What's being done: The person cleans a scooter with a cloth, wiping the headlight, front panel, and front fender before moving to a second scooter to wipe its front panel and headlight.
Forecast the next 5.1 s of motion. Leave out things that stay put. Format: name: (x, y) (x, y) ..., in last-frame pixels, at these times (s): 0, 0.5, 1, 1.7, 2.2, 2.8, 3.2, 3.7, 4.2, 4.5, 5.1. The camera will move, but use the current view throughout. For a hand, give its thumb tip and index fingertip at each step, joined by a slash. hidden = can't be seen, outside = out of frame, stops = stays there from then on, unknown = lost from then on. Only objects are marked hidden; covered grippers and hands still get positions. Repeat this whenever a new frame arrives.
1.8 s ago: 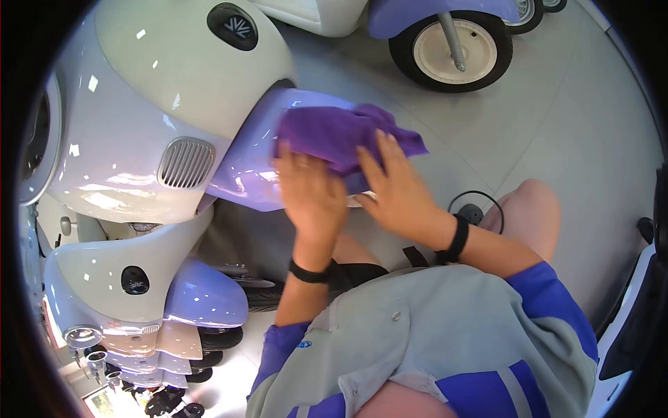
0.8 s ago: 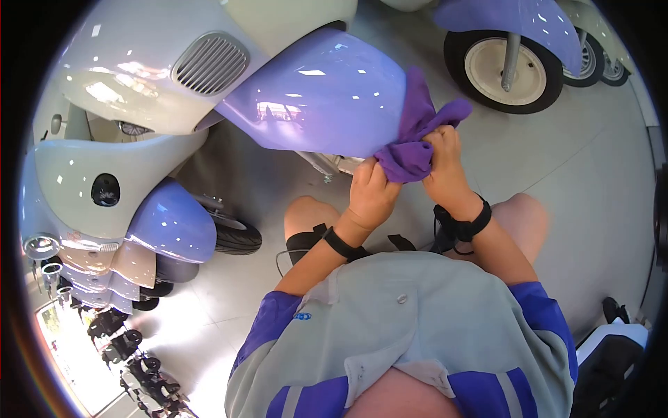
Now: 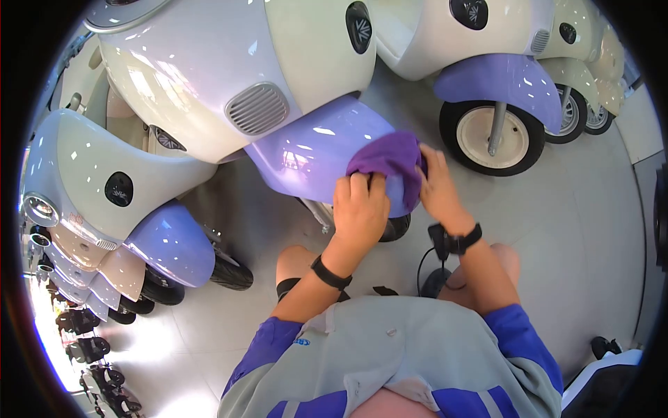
purple cleaning cloth: (390, 159) (351, 127) (415, 161) hidden hidden hidden hidden hidden hidden hidden hidden
left hand: (376, 194)/(379, 172) (351, 153)/(343, 141) (402, 159)/(396, 154) unknown
right hand: (412, 170)/(416, 146) (382, 134)/(381, 111) (439, 178)/(434, 169) unknown

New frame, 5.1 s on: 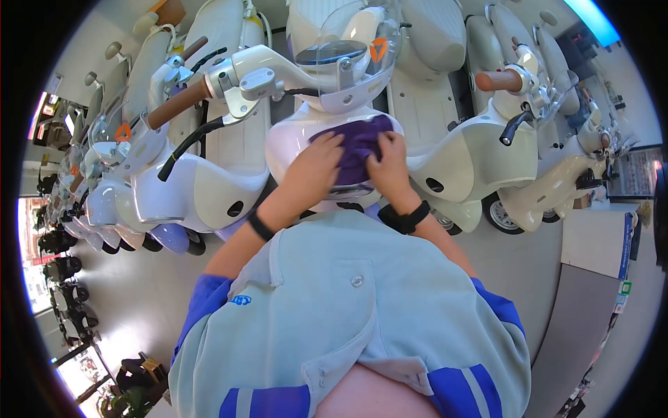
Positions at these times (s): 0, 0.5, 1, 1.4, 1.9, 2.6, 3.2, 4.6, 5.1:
purple cleaning cloth: (357, 146) (367, 141) (300, 145) (289, 145) (349, 140) (356, 82) (374, 61) (323, 54) (326, 62)
left hand: (335, 170)/(343, 148) (352, 172)/(358, 141) (284, 167)/(284, 152) (270, 169)/(269, 153) (327, 162)/(333, 146) (333, 105)/(345, 86) (342, 82)/(357, 59) (297, 5)/(307, 6) (301, 31)/(318, 31)
right hand: (370, 152)/(373, 136) (383, 152)/(382, 134) (308, 158)/(304, 130) (275, 172)/(274, 166) (370, 155)/(367, 134) (365, 99)/(358, 64) (375, 72)/(387, 39) (351, 101)/(350, 91) (341, 110)/(341, 108)

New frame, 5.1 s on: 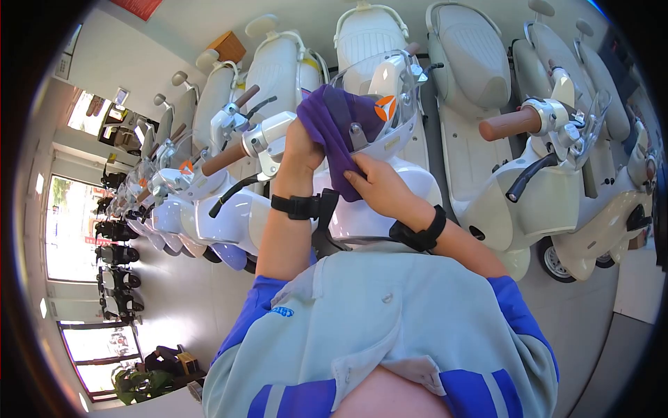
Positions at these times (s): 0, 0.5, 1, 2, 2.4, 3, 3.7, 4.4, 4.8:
purple cleaning cloth: (334, 127) (333, 122) (331, 103) (336, 144) (342, 124) (356, 141) (331, 127) (353, 127) (340, 145)
left hand: (311, 100)/(329, 95) (308, 92)/(326, 86) (301, 65)/(324, 61) (312, 112)/(308, 101) (323, 92)/(335, 87) (321, 120)/(322, 106) (314, 117)/(311, 107) (318, 111)/(314, 105) (318, 141)/(317, 135)
right hand: (347, 173)/(349, 170) (343, 168)/(347, 163) (355, 148)/(357, 142) (368, 182)/(368, 175) (366, 167)/(363, 161) (396, 136)/(395, 134) (347, 132)/(342, 113) (370, 107)/(372, 88) (354, 157)/(350, 141)

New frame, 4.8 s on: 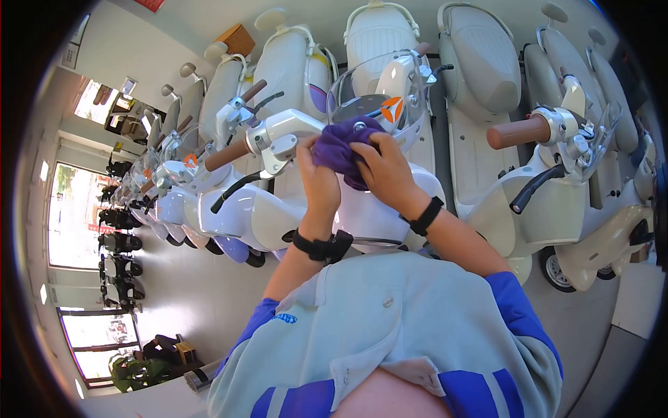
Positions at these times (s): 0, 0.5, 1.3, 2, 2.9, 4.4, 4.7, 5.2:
purple cleaning cloth: (344, 146) (349, 118) (355, 104) (354, 82) (402, 65) (412, 122) (400, 95) (406, 108)
left hand: (321, 141)/(321, 134) (316, 85)/(345, 86) (342, 60)/(363, 78) (334, 36)/(330, 46) (404, 25)/(412, 43) (389, 151)/(392, 130) (409, 147)/(414, 131) (418, 157)/(419, 134)
right hand: (358, 158)/(354, 142) (370, 127)/(383, 106) (369, 138)/(374, 116) (378, 114)/(384, 94) (410, 75)/(423, 65) (425, 121)/(426, 114) (411, 83)/(418, 67) (413, 87)/(414, 70)

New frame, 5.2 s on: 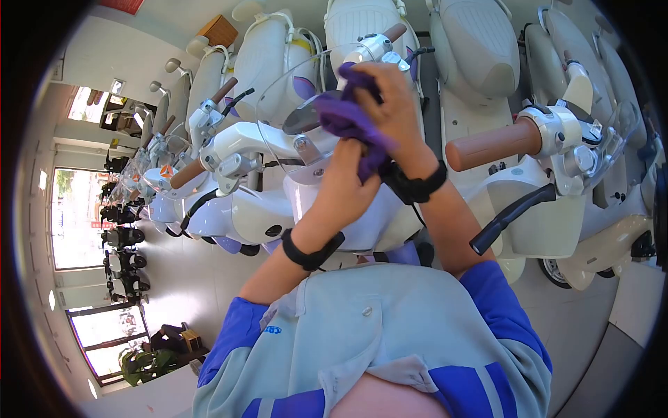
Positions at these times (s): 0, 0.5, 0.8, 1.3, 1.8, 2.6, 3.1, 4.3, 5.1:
purple cleaning cloth: (351, 115) (378, 117) (317, 204) (287, 221) (233, 222) (205, 208) (180, 210) (285, 206) (395, 200)
left hand: (371, 169)/(369, 143) (346, 187)/(360, 157) (318, 226)/(315, 208) (287, 234)/(280, 214) (231, 253)/(225, 243) (212, 244)/(205, 229) (217, 245)/(213, 232) (292, 233)/(289, 210) (374, 228)/(379, 218)
right hand: (358, 89)/(357, 68) (384, 93)/(408, 75) (334, 192)/(324, 173) (291, 202)/(277, 187) (246, 197)/(240, 185) (193, 157)/(188, 147) (158, 196)/(154, 191) (284, 231)/(277, 212) (410, 210)/(419, 203)

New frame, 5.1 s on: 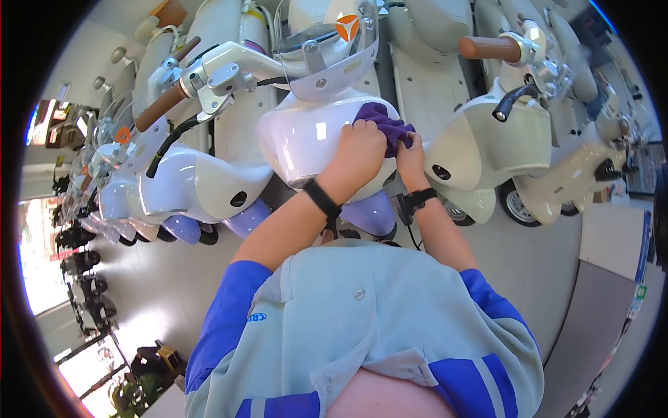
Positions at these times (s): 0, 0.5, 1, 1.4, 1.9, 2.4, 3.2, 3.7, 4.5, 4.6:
purple cleaning cloth: (384, 125) (309, 118) (286, 127) (275, 159) (342, 129) (357, 185) (289, 179) (388, 131) (541, 142) (543, 143)
left hand: (373, 146)/(376, 136) (295, 151)/(294, 131) (271, 150)/(276, 130) (289, 198)/(293, 183) (315, 165)/(328, 152) (332, 216)/(344, 202) (286, 197)/(288, 193) (385, 189)/(395, 173) (539, 178)/(552, 163) (527, 180)/(541, 165)
right hand: (396, 139)/(402, 133) (331, 129)/(334, 113) (298, 147)/(303, 125) (270, 182)/(270, 179) (372, 147)/(380, 135) (355, 186)/(356, 176) (310, 201)/(309, 190) (394, 130)/(392, 115) (547, 149)/(549, 140) (540, 151)/(549, 138)

